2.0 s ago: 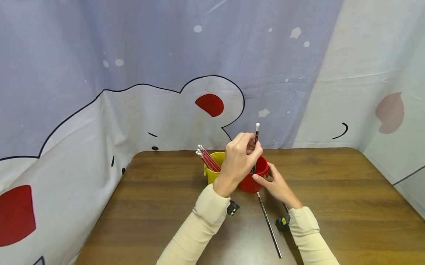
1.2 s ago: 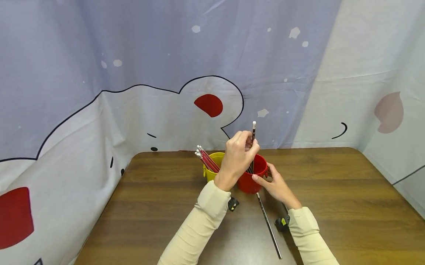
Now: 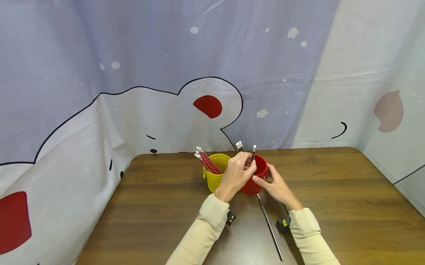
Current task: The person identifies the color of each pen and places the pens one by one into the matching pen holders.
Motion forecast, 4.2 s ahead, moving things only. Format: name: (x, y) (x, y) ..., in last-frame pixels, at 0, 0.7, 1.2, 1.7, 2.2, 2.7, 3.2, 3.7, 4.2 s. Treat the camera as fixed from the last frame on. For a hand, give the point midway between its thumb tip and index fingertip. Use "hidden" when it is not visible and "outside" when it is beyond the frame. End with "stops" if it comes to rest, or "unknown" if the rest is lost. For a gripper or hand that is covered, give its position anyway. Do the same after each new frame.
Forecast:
black pencil with white eraser: (270, 227) (270, 227) (270, 227) (270, 227) (270, 227) (270, 227) (270, 226) (262, 230) (259, 228)
left hand: (253, 160) (249, 165) (248, 166) (244, 164) (241, 165) (253, 196) (263, 211) (260, 213) (258, 210)

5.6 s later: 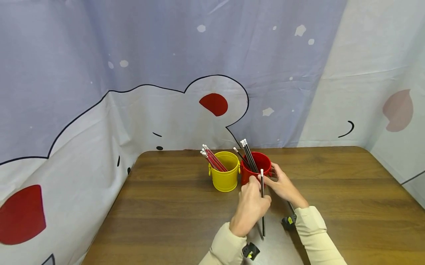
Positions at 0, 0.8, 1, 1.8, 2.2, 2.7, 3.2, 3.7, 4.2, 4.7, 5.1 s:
black pencil with white eraser: (263, 202) (264, 189) (265, 189) (260, 172) (258, 155) (259, 145) (259, 146) (256, 153) (253, 161) (252, 165) (252, 165)
left hand: (262, 190) (264, 185) (264, 184) (260, 169) (257, 152) (256, 142) (257, 142) (255, 149) (252, 158) (250, 162) (249, 164)

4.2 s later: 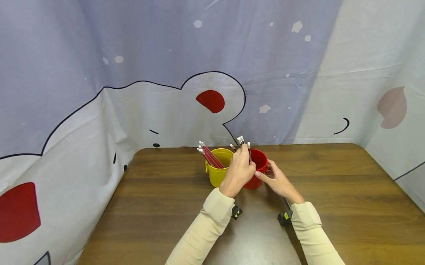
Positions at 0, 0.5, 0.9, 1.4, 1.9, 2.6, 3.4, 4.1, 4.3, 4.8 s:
black pencil with white eraser: (288, 205) (288, 205) (288, 205) (288, 205) (288, 205) (288, 208) (264, 221) (253, 220) (252, 219) (249, 217)
left hand: (249, 156) (246, 159) (246, 161) (243, 172) (264, 193) (279, 194) (264, 202) (255, 202) (255, 200) (253, 198)

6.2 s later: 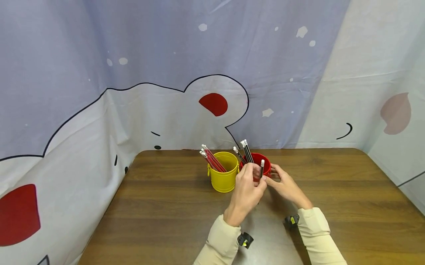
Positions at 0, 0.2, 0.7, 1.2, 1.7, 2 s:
black pencil with white eraser: (260, 183) (260, 182) (261, 185) (261, 169) (260, 149) (258, 140)
left hand: (261, 174) (261, 174) (262, 176) (261, 159) (259, 140) (257, 131)

